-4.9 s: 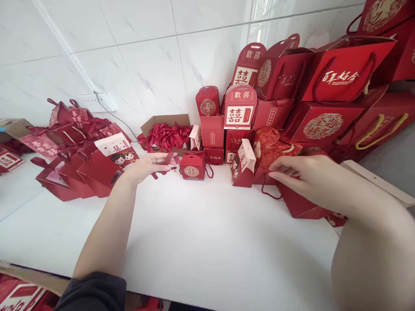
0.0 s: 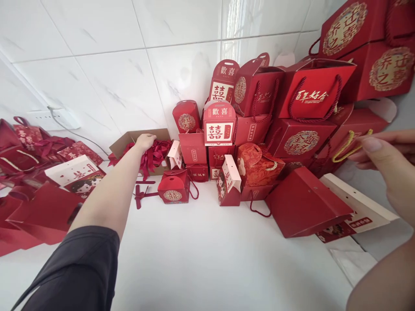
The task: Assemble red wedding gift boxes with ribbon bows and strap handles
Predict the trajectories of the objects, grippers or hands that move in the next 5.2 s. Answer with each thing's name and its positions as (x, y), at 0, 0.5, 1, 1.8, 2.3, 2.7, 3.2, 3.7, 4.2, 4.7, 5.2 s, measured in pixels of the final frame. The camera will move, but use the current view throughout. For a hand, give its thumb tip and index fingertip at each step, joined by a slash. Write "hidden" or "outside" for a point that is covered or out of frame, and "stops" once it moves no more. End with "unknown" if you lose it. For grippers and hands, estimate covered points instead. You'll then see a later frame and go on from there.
dark red strap handle: hidden hidden (145, 125) (208, 217) (225, 215) (226, 225) (226, 237) (226, 234) (226, 208) (218, 206) (220, 212)
left hand: (155, 134)/(152, 134) (155, 134)/(152, 133) (146, 127)/(142, 120) (195, 209)/(180, 194) (221, 217)/(228, 217) (222, 226)/(229, 233) (215, 224)/(219, 230) (216, 221)/(219, 227) (221, 223)/(218, 239) (213, 215)/(210, 225) (220, 221)/(218, 225)

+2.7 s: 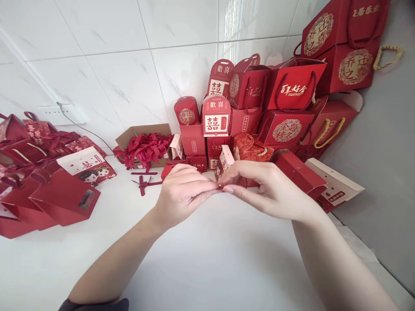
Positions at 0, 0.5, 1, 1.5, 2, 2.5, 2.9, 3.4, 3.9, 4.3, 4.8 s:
dark red strap handle: (219, 186) (219, 196) (220, 196) (219, 175) (214, 176) (215, 182) (220, 195) (220, 193) (221, 205) (224, 202) (223, 196)
left hand: (217, 189)/(222, 193) (211, 189)/(214, 193) (212, 188)/(214, 191) (216, 187)/(214, 200) (210, 185)/(207, 193) (216, 189)/(214, 195) (220, 196)/(214, 195) (220, 195)/(212, 195) (221, 206)/(211, 207) (218, 203)/(217, 206) (218, 189)/(217, 193)
right hand: (227, 188)/(222, 187) (228, 196)/(220, 196) (226, 193)/(223, 197) (227, 187)/(224, 192) (220, 184)/(218, 186) (225, 184)/(223, 188) (228, 189)/(225, 195) (227, 189)/(224, 195) (231, 207)/(229, 203) (229, 204)/(232, 207) (222, 189)/(218, 185)

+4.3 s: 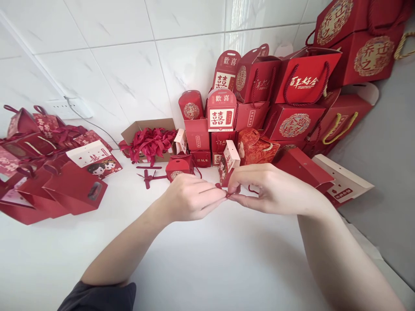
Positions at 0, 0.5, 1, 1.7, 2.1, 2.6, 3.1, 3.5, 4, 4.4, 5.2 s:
dark red strap handle: (146, 178) (146, 178) (146, 178) (146, 178) (146, 178) (146, 178) (146, 178) (146, 178) (148, 177) (144, 177) (147, 163)
dark red strap handle: (228, 194) (228, 189) (237, 177) (376, 140) outside (387, 162) (380, 153) (257, 204) (208, 217) (195, 220) (200, 219)
small red gift box with cream top: (229, 162) (229, 162) (229, 162) (237, 160) (241, 159) (239, 159) (235, 161) (226, 166) stops
left hand: (222, 195)/(221, 198) (222, 183)/(221, 186) (224, 175)/(223, 177) (228, 191)/(231, 177) (229, 190)/(233, 176) (228, 191)/(230, 172) (227, 192)/(231, 176) (192, 161)/(193, 158) (155, 180)/(150, 179) (150, 166)/(146, 171) (157, 168)/(155, 163)
right hand: (233, 197)/(235, 199) (226, 182)/(222, 178) (231, 167)/(225, 171) (389, 123)/(392, 113) outside (401, 145)/(390, 139) (391, 136)/(377, 128) (243, 189)/(238, 194) (199, 209)/(196, 210) (195, 211)/(191, 214) (195, 211)/(190, 215)

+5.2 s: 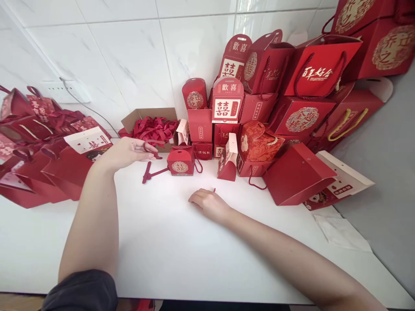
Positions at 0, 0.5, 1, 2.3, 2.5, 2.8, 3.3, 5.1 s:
dark red strap handle: (148, 151) (187, 157) (202, 161) (202, 154) (204, 152) (203, 152) (203, 152) (154, 164)
left hand: (158, 157)/(156, 152) (192, 166)/(186, 168) (208, 168)/(208, 174) (210, 166)/(209, 171) (209, 166)/(209, 170) (208, 166)/(209, 170) (206, 168)/(207, 169) (159, 167)/(153, 163)
right hand: (194, 202)/(189, 205) (199, 183)/(196, 184) (214, 168)/(209, 162) (215, 167)/(213, 165) (217, 166)/(215, 164) stops

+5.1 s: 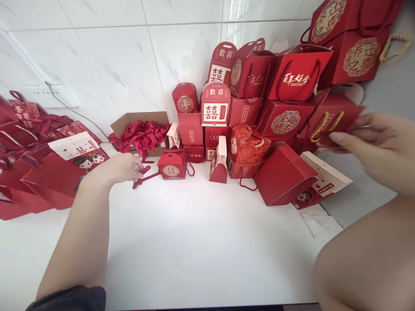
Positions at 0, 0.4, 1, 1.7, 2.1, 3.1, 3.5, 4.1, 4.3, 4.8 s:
dark red strap handle: (141, 170) (142, 173) (142, 179) stops
dark red strap handle: hidden (292, 142) (269, 152) (239, 164) (233, 178) (205, 283) (207, 267) (216, 234) (213, 227) (216, 213)
plain red gift box with window: (284, 175) (284, 176) (273, 186) (258, 201) (217, 217) (217, 193) (219, 201) (217, 204) stops
left hand: (148, 172)/(142, 169) (176, 169)/(168, 163) (211, 191)/(209, 181) (261, 223)/(246, 159) (212, 203)/(245, 190) (209, 179)/(215, 177) (217, 174)/(214, 180) (216, 190)/(217, 193) (212, 188)/(225, 188) (218, 185)/(220, 187)

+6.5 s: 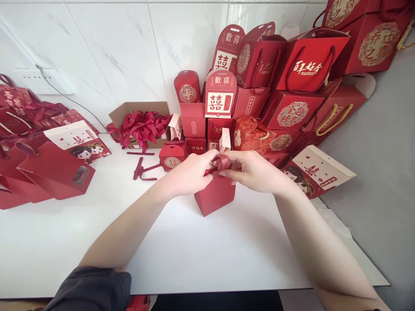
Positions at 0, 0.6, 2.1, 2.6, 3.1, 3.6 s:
dark red strap handle: (222, 162) (223, 162) (221, 157) (217, 168) (212, 168) (214, 170)
plain red gift box with window: (215, 193) (217, 189) (220, 186) (218, 196) stops
left hand: (213, 174)/(219, 168) (217, 173)/(227, 155) (220, 170)/(213, 167) (214, 182)/(214, 179) (211, 182)/(208, 177) (212, 181)/(206, 175)
right hand: (224, 173)/(225, 175) (227, 171)/(229, 172) (228, 169)/(234, 166) (230, 171)/(224, 169) (222, 170)/(222, 177) (225, 175)/(220, 178)

